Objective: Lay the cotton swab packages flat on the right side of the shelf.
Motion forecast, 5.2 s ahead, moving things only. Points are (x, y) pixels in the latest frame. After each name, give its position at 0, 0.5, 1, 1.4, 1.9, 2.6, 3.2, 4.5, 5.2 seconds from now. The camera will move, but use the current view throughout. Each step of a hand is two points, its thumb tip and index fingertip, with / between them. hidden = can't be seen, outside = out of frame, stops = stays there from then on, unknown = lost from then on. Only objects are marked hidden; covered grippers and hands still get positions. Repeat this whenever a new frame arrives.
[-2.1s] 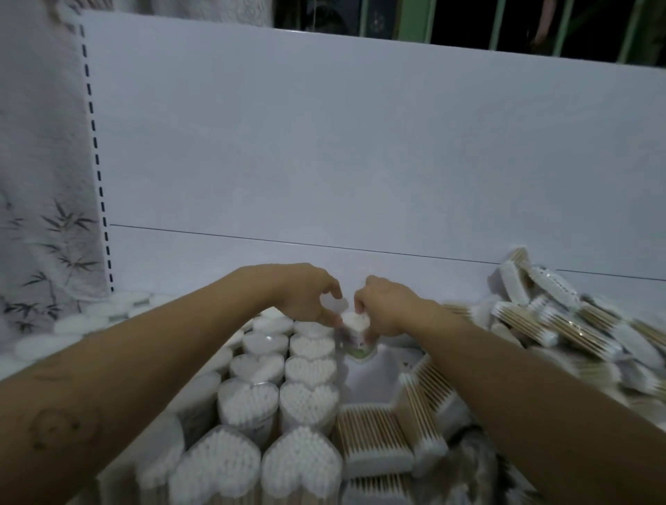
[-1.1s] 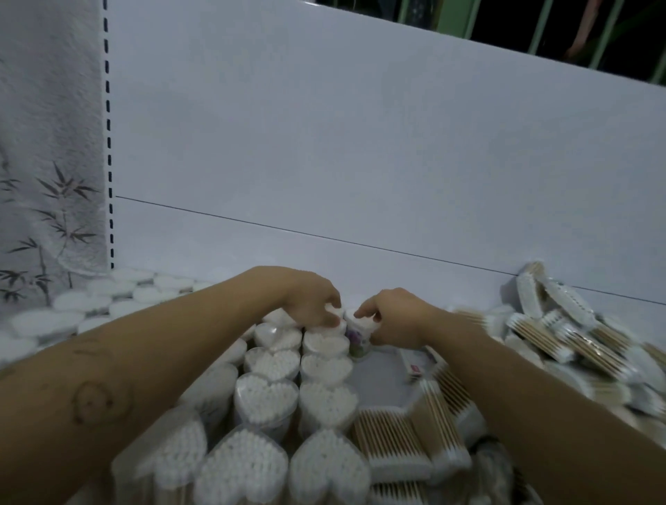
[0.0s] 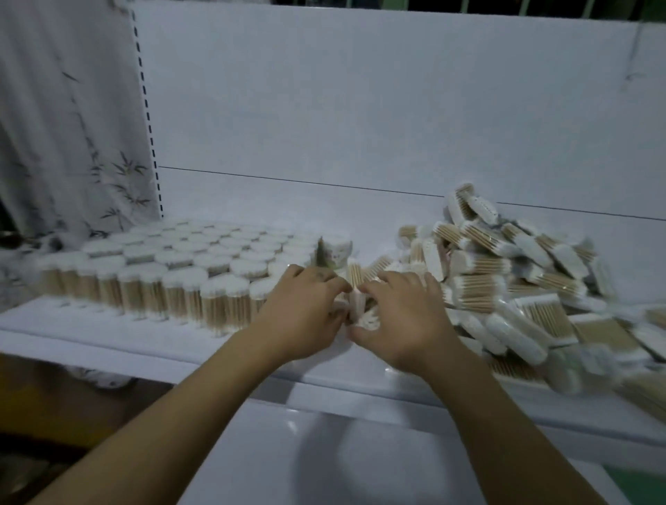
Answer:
clear round swab tub: (367, 318) (369, 329) (373, 330) (371, 322) (374, 315) (361, 243) (363, 209) (337, 265) (334, 266)
left hand: (346, 303)/(353, 286) (350, 336)/(352, 316) (354, 340)/(351, 306) (356, 337)/(355, 306) (370, 344)/(345, 283) (363, 240)/(355, 232) (341, 199)/(345, 199) (304, 241)/(313, 236) (313, 245)/(321, 239)
right hand: (342, 319)/(355, 279) (361, 334)/(367, 288) (384, 306)/(385, 294) (360, 331)/(358, 295) (371, 325)/(366, 297) (386, 217)/(375, 237) (380, 211)/(367, 211) (327, 259)/(336, 245) (326, 253)/(330, 236)

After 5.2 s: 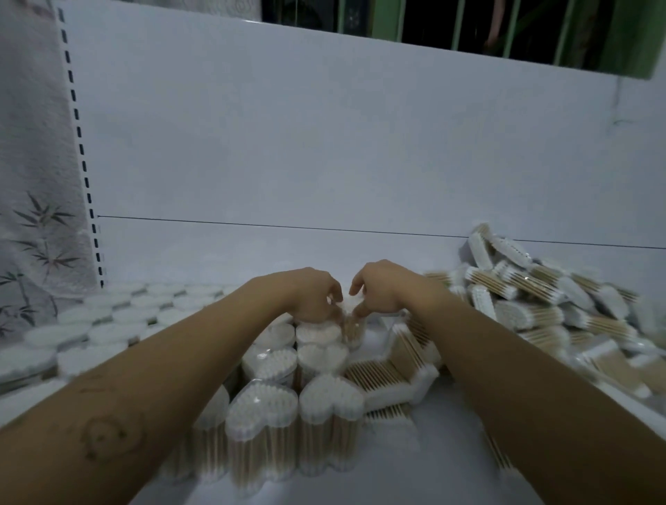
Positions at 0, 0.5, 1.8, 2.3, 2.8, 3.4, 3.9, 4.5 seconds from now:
round swab tub with purple and green label: hidden hidden (439, 248) (395, 246) (349, 247) (372, 293) (361, 325) (359, 332)
left hand: (343, 308)/(344, 297) (424, 308)/(418, 287) (444, 261)/(403, 207) (408, 249)/(376, 215) (359, 249)/(351, 216) (347, 326)/(343, 300) (345, 334)/(339, 316) (346, 332)/(361, 306)
right hand: (353, 314)/(350, 290) (458, 285)/(446, 269) (440, 247)/(433, 222) (397, 243)/(391, 196) (358, 221)/(354, 210) (353, 281)/(377, 264) (353, 319)/(372, 302) (357, 326)/(361, 309)

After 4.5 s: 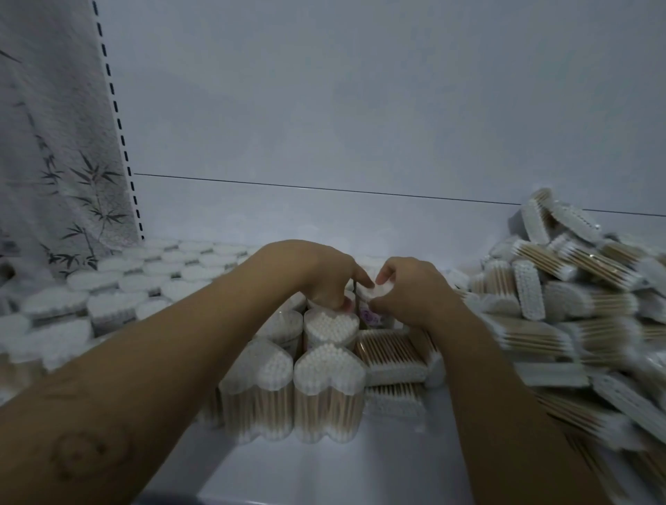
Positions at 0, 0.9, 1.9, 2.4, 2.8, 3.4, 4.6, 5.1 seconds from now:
flat swab packet with red logo: (392, 356) (381, 354) (474, 276) (484, 214) (489, 247) (498, 248) (342, 257) (342, 257)
flat clear swab packet: (429, 356) (429, 356) (429, 356) (468, 329) (462, 313) (443, 260) (286, 268) (277, 257)
flat clear swab packet: (395, 401) (395, 401) (395, 401) (395, 401) (395, 401) (395, 401) (395, 401) (386, 365)
left hand: (356, 301)/(377, 275) (376, 301)/(381, 272) (430, 344)/(436, 260) (498, 376)/(446, 291) (469, 317)/(455, 280) (458, 241)/(439, 223) (312, 236)/(286, 210) (404, 330)/(392, 300)
right hand: (370, 296)/(378, 278) (366, 418)/(371, 338) (488, 288)/(493, 270) (493, 224)/(508, 210) (515, 260)/(517, 234) (521, 257)/(529, 246) (338, 237)/(367, 231) (370, 402)/(408, 366)

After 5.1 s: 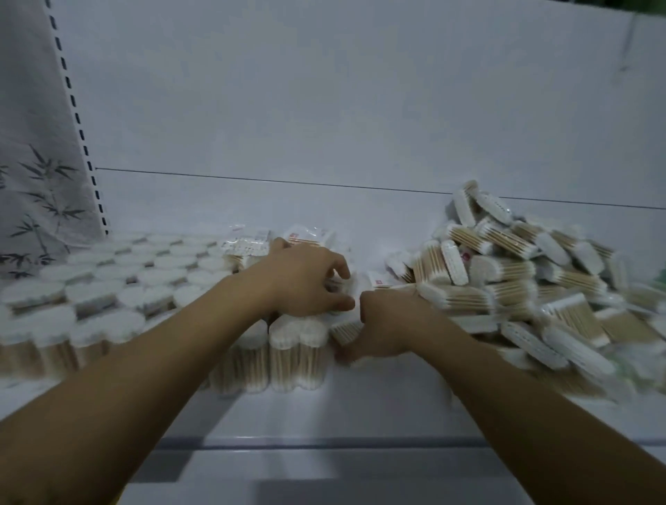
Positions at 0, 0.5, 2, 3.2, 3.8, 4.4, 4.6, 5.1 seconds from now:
flat clear swab packet: (347, 330) (327, 223) (285, 222) stops
round swab tub with green label: hidden hidden hidden (484, 261) (484, 243) (486, 230) (485, 225) (448, 233)
left hand: (359, 296)/(350, 274) (315, 255)/(304, 227) (485, 250)/(465, 224) (503, 264)/(486, 244) (498, 223)/(487, 214) (502, 242)/(480, 213) (510, 235)/(494, 209) (482, 229)/(460, 209)
right hand: (334, 358)/(364, 327) (327, 237)/(344, 219) (513, 235)/(499, 194) (518, 252)/(496, 249) (500, 273)/(499, 217) (526, 225)/(511, 212) (514, 238)/(505, 208) (487, 246)/(471, 196)

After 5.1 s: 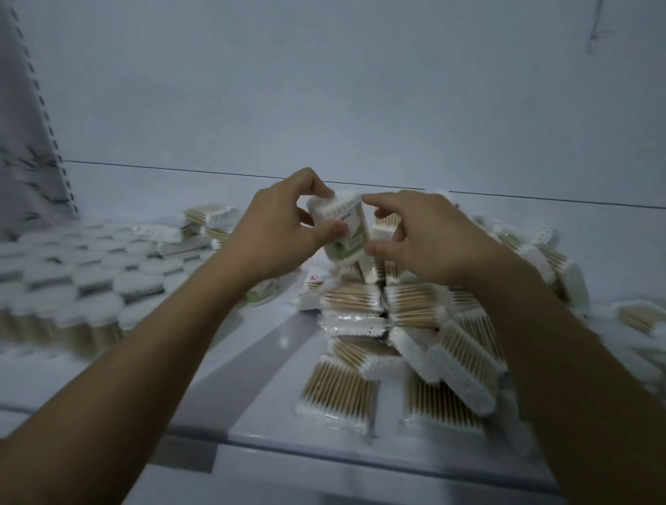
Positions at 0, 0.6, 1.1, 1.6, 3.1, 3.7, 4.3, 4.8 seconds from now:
round swab tub with green label: (341, 227) (252, 308) (233, 305) (247, 291) (243, 286) stops
round swab tub with purple and green label: hidden (524, 423) (524, 423) (524, 423) (524, 423) (532, 420) (553, 321) (390, 291)
left hand: (350, 221)/(330, 199) (251, 304)/(243, 268) (217, 259)/(220, 251) (197, 261)/(206, 266) (415, 351)/(428, 315) (530, 448)/(524, 376) (565, 340)/(519, 278) (406, 322)/(375, 281)
right hand: (360, 242)/(355, 186) (263, 309)/(259, 274) (206, 296)/(223, 264) (208, 298)/(236, 268) (437, 345)/(436, 291) (531, 445)/(511, 364) (572, 352)/(587, 278) (379, 304)/(408, 254)

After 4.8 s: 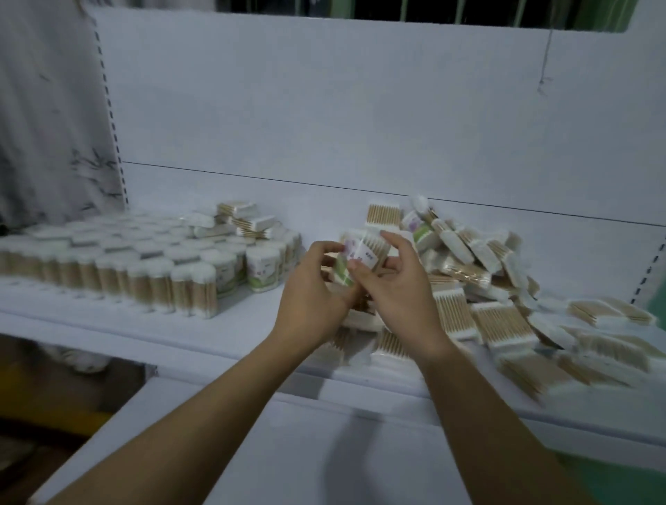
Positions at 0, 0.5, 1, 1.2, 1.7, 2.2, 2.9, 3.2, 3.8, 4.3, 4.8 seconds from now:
round swab tub with purple and green label: (360, 257) (265, 259) (249, 274) (250, 272) (250, 273) (242, 277) (241, 280) (241, 280) hidden hidden hidden
round swab tub with purple and green label: (419, 231) (419, 231) (419, 231) (419, 231) (419, 231) (419, 231) (419, 231) (419, 231) (414, 229) (416, 195) (377, 170)
left hand: (368, 276)/(349, 248) (226, 285)/(211, 252) (207, 291)/(196, 251) (209, 292)/(198, 254) (212, 295)/(200, 255) (214, 312)/(200, 257) (294, 280)/(297, 252) (368, 250)/(369, 221) (425, 252)/(409, 229) (433, 206)/(424, 173) (393, 196)/(373, 151)
right hand: (350, 263)/(374, 233) (249, 267)/(275, 233) (224, 292)/(252, 248) (232, 285)/(247, 247) (222, 283)/(238, 257) (210, 272)/(241, 245) (324, 283)/(335, 245) (390, 267)/(395, 240) (416, 231)/(421, 206) (423, 225)/(433, 199) (403, 160)/(395, 156)

